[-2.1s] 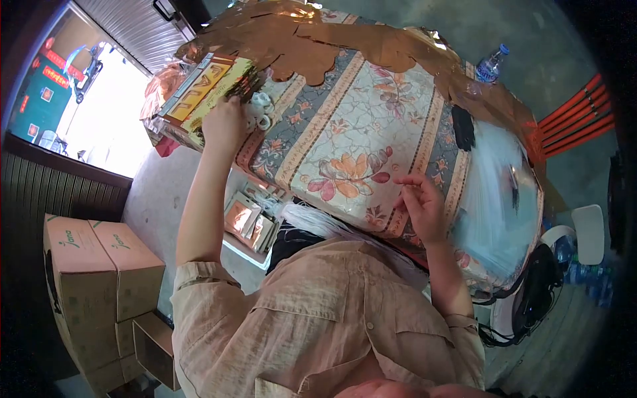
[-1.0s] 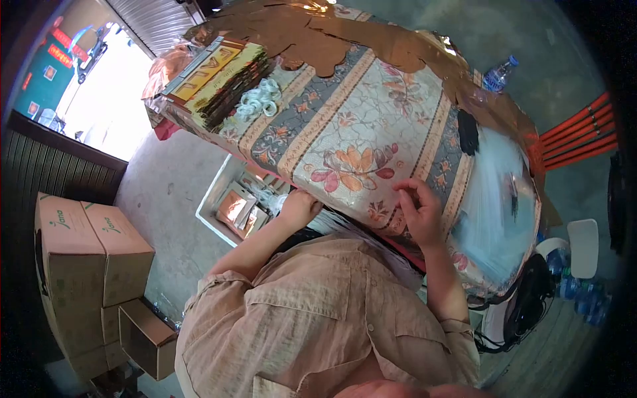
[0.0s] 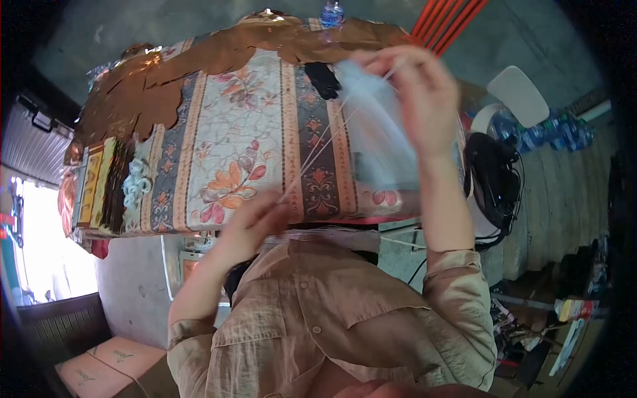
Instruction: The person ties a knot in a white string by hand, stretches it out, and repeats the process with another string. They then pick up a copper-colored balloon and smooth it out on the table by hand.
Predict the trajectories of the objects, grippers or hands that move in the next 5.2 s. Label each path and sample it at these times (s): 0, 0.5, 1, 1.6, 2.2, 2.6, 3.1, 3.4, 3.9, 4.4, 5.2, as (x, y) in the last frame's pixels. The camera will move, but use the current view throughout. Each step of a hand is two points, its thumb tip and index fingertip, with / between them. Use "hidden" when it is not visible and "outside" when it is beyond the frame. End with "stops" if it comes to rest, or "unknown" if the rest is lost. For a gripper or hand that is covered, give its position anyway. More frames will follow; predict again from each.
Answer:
white string: (328, 134) (230, 35) outside (116, 224) (268, 222) (280, 217) (274, 203) (275, 191) (301, 215) (292, 212) (281, 203)
left hand: (284, 209)/(288, 218) (63, 163)/(68, 157) unknown
right hand: (405, 61)/(386, 57) (550, 80)/(536, 57) (560, 64)/(549, 34) (404, 183)/(393, 170) (281, 220)/(272, 216) (282, 224)/(285, 218) (289, 197)/(286, 213) (285, 189)/(278, 189) (304, 220)/(299, 230) (305, 206)/(294, 208) (291, 207)/(285, 202)

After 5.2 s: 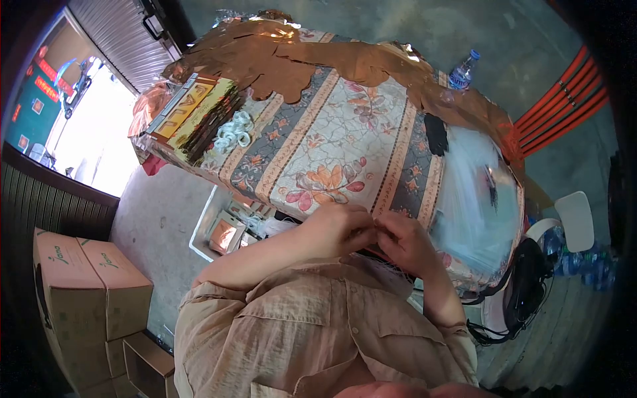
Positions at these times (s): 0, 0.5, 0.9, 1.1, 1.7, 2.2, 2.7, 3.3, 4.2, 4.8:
white string: (375, 223) (384, 206) (385, 205) (385, 206) (380, 207) (369, 206) (285, 155) hidden hidden hidden
white string: hidden hidden hidden hidden hidden hidden hidden hidden (277, 220) (354, 163)
left hand: (367, 237)/(369, 233) (363, 218)/(365, 217) (366, 202)/(375, 192) (373, 213)/(380, 206) (369, 215)/(371, 213) (359, 208)/(360, 203) (274, 157)/(273, 155) (198, 158)/(197, 148) (272, 211)/(269, 211) (343, 178)/(355, 154)
right hand: (381, 230)/(378, 224) (393, 208)/(385, 213) (393, 206)/(384, 209) (393, 207)/(383, 211) (387, 206)/(375, 212) (382, 205)/(368, 206) (411, 187)/(403, 175) (393, 195)/(388, 189) (383, 200)/(380, 196) (360, 138)/(339, 145)

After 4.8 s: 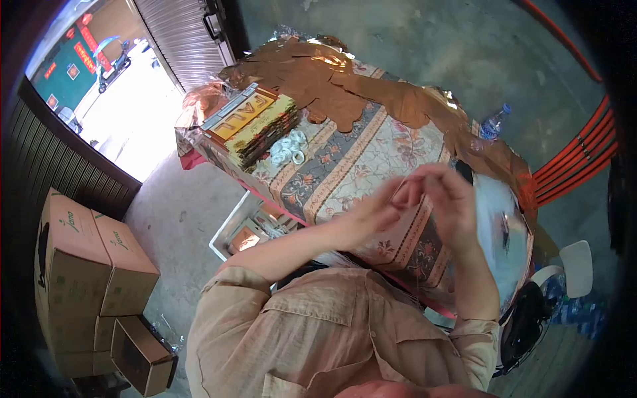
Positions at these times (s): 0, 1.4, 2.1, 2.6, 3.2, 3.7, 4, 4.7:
white string: (413, 199) (441, 92) (275, 189) (342, 193) (406, 238) (411, 246) (409, 248) (417, 228)
left hand: (401, 209)/(409, 191) (198, 42)/(214, 56) (144, 77)/(145, 82) (336, 177)/(335, 165) (398, 238)/(396, 232) (402, 246)/(397, 246) (404, 244)/(402, 245) (410, 241)/(408, 245)
right hand: (424, 181)/(408, 184) (596, 185)/(601, 166) (444, 292)/(444, 265) (422, 258)/(420, 247) (414, 239)/(406, 247) (415, 250)/(408, 249) (412, 253)/(407, 255) (422, 234)/(416, 229)

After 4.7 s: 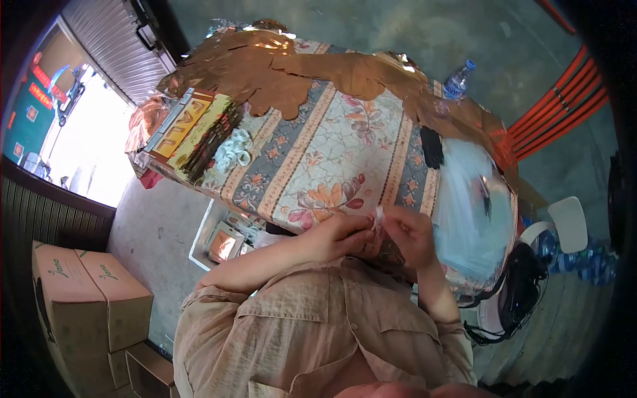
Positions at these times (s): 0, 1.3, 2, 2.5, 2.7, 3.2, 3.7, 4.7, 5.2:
white string: (378, 218) (367, 215) (363, 213) (237, 134) (240, 132) hidden hidden hidden hidden
white string: hidden hidden hidden hidden hidden hidden hidden (290, 243) (329, 207)
left hand: (372, 234)/(371, 237) (355, 222)/(360, 215) (356, 215)/(355, 205) (244, 144)/(241, 141) (239, 139)/(238, 134) (277, 243)/(280, 241) (286, 242)/(286, 239) (283, 243)/(284, 241) (316, 204)/(322, 197)
right hand: (385, 223)/(378, 219) (375, 218)/(367, 219) (375, 211)/(365, 208) (387, 207)/(379, 204) (386, 207)/(379, 206) (382, 211)/(375, 208) (379, 213)/(374, 210) (350, 228)/(345, 225) (344, 212)/(334, 213)

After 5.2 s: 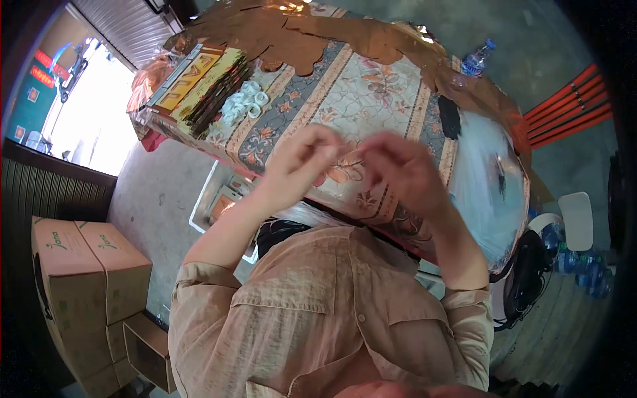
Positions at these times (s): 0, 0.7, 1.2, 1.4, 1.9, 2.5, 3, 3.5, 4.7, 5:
white string: (348, 155) (412, 66) (365, 83) (354, 102) (184, 118) (366, 163) (386, 159) (391, 195) (390, 175) (388, 172)
left hand: (334, 151)/(340, 145) (160, 107)/(164, 118) (126, 113)/(135, 120) (124, 121)/(126, 135) (60, 108)/(63, 99) (360, 171)/(369, 144) (377, 190)/(375, 189) (385, 184)/(382, 188) (383, 163)/(382, 165) (382, 171)/(381, 168)
right hand: (365, 161)/(354, 162) (590, 150)/(591, 139) (579, 162)/(589, 148) (573, 167)/(581, 147) (482, 211)/(481, 194) (382, 178)/(376, 171) (395, 161)/(386, 162) (400, 202)/(391, 200) (400, 181)/(386, 178) (391, 174)/(382, 167)

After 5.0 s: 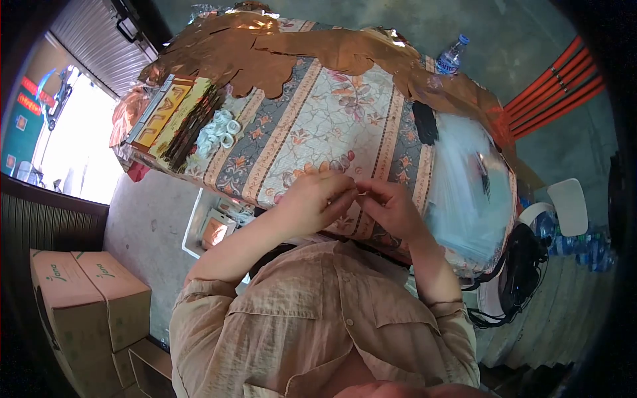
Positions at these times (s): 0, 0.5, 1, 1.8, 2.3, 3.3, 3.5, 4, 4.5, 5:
white string: (358, 193) (366, 184) (365, 187) (217, 141) hidden hidden hidden hidden hidden hidden
white string: hidden hidden hidden hidden hidden (279, 221) (294, 227) (289, 200) (305, 190) (313, 183)
left hand: (351, 194)/(351, 190) (338, 202)/(344, 197) (352, 196)/(359, 187) (220, 143)/(217, 140) (192, 186)/(193, 178) (264, 218)/(265, 216) (268, 216)/(267, 215) (273, 199)/(273, 200) (295, 194)/(296, 192) (297, 184)/(298, 181)
right hand: (362, 195)/(353, 188) (377, 183)/(366, 187) (375, 185)/(363, 189) (374, 177)/(368, 172) (372, 182)/(365, 179) (360, 192)/(353, 189) (327, 219)/(325, 214) (319, 210)/(323, 214) (329, 192)/(334, 194) (332, 186)/(336, 189)

